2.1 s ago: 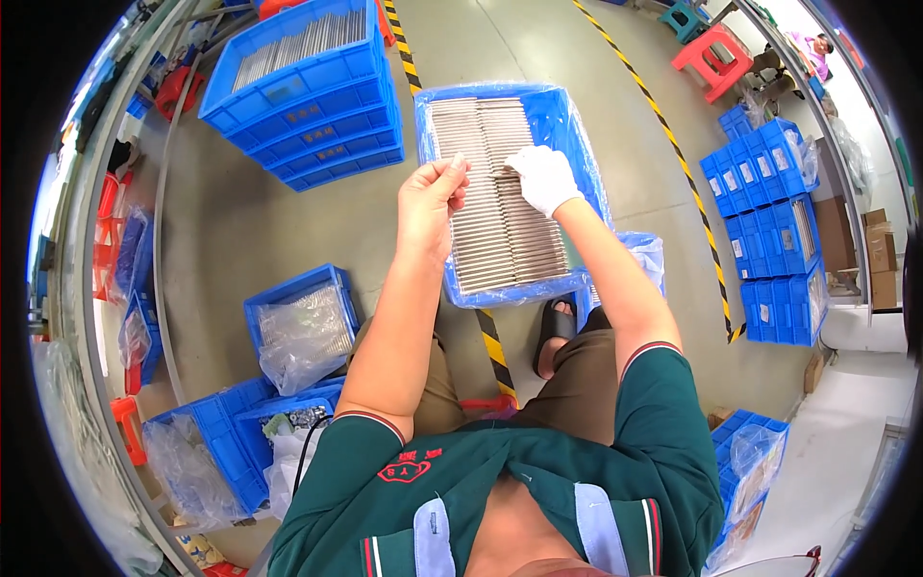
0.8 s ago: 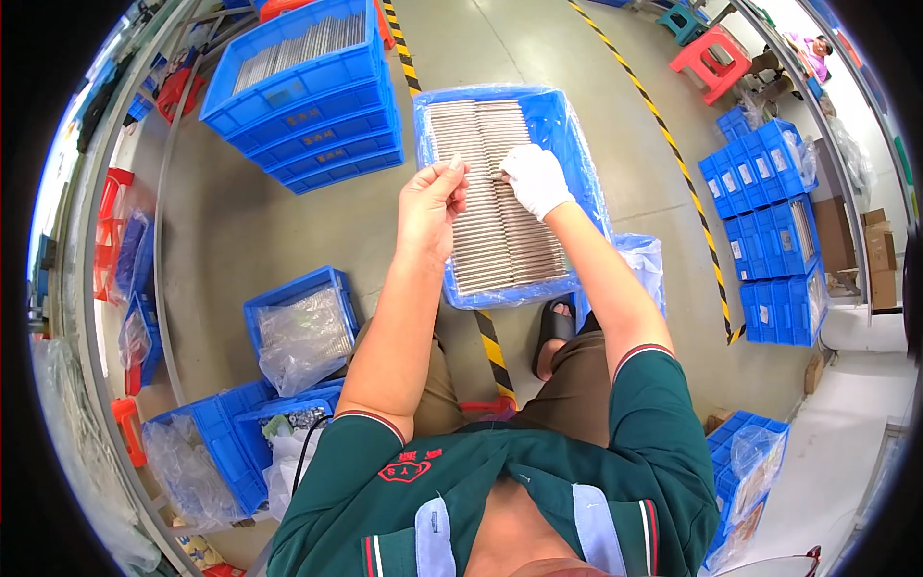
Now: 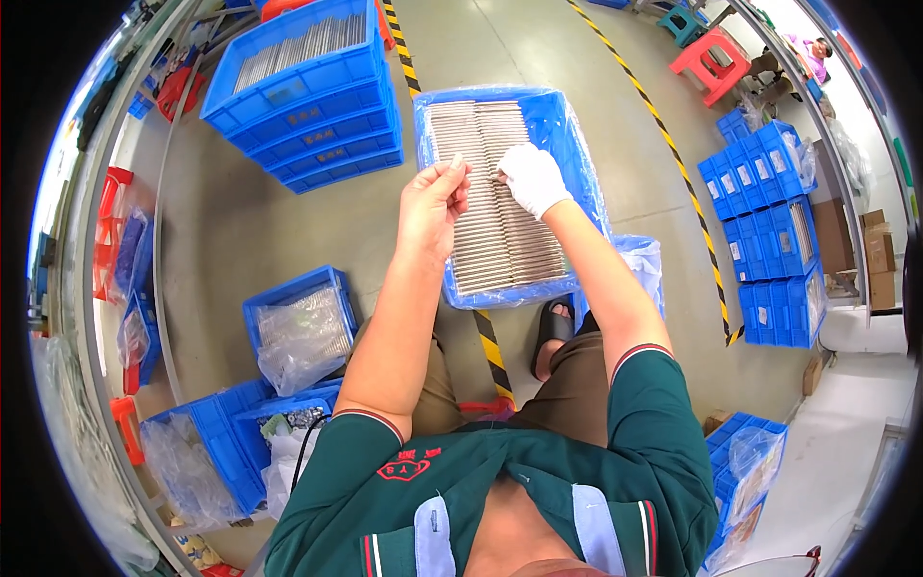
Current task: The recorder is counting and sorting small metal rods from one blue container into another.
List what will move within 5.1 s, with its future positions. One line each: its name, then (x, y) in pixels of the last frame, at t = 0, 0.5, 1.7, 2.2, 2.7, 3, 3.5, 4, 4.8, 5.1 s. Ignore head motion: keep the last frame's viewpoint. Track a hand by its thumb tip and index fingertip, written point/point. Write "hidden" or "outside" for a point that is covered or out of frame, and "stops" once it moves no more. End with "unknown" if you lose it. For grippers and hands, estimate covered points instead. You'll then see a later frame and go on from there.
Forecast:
right hand: (503, 174)/(507, 172) (507, 174)/(507, 173) (554, 146)/(545, 145) (554, 146)/(540, 155) (654, 212)/(648, 203) (638, 325)/(632, 327) (603, 323)/(596, 327) (597, 294)/(600, 302) (606, 333)/(606, 335) (600, 343)/(599, 344)

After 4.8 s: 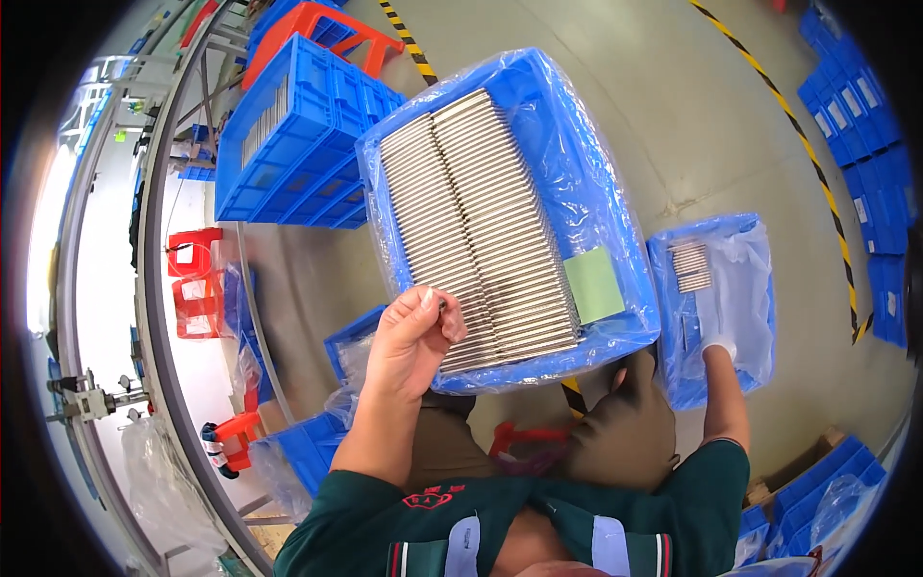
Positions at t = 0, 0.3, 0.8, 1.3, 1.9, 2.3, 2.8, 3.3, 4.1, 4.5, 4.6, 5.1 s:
bunch of small metal rods: hidden hidden (723, 344) (549, 264) (441, 300) (452, 324) (448, 313) (452, 307) (461, 330) (458, 335) (460, 333) (464, 327)
left hand: (428, 295)/(445, 304) (436, 292)/(451, 302) (449, 281)/(467, 292) (420, 272)/(440, 282) (403, 298)/(417, 302) (425, 311)/(436, 317) (405, 302)/(420, 306) (419, 304)/(432, 309) (411, 321)/(425, 317) (395, 328)/(412, 329) (398, 330)/(412, 331) (415, 319)/(432, 315)
right hand: (708, 341)/(710, 341) (700, 354)/(701, 354) (721, 338)/(715, 349) (546, 287)/(560, 288) (447, 318)/(453, 299) (459, 337)/(463, 324) (466, 334)/(457, 313) (463, 324)/(465, 310) (449, 344)/(465, 342) (452, 355)/(469, 344) (454, 353)/(471, 343) (457, 344)/(476, 342)

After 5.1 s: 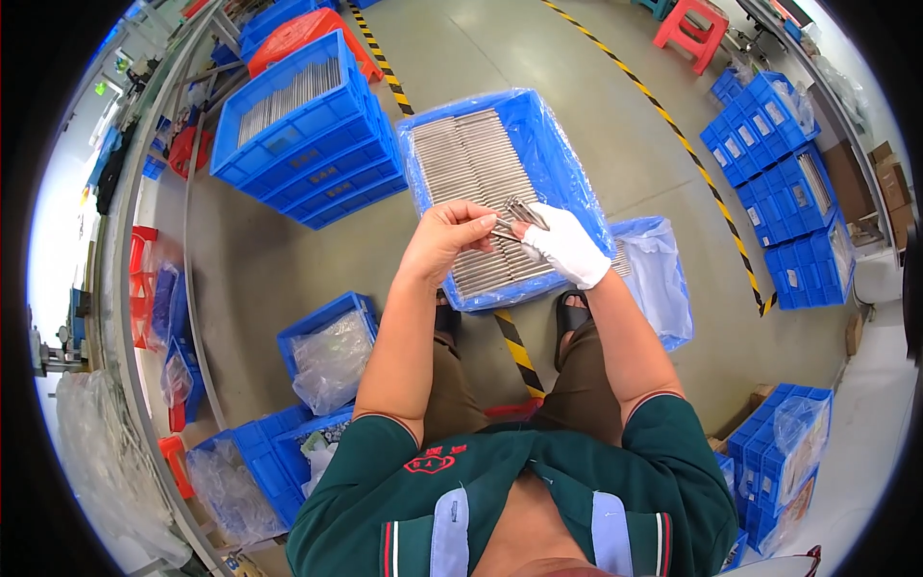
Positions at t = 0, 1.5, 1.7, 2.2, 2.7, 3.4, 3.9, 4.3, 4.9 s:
left hand: (488, 212)/(494, 215) (493, 209)/(496, 219) (504, 219)/(501, 225) (509, 226)/(505, 229) (502, 222)/(507, 232) (502, 220)/(507, 230) stops

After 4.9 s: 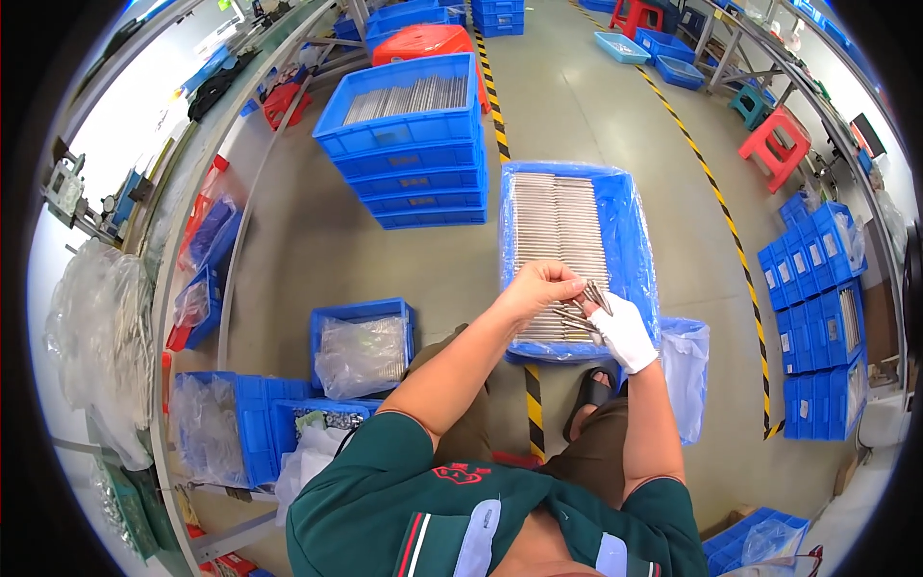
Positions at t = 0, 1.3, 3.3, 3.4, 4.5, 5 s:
bunch of small metal rods: (588, 301) (582, 310) (595, 282) (594, 281) (615, 277) (614, 282)
left hand: (582, 284)/(581, 288) (577, 294)/(577, 292) (588, 267)/(595, 278) (584, 262)/(587, 271) (584, 261)/(583, 274) (585, 277)/(582, 283)
right hand: (588, 305)/(586, 314) (579, 312)/(578, 325) (621, 264)/(605, 267) (614, 268)/(601, 268) (608, 284)/(604, 293) (608, 290)/(613, 290)

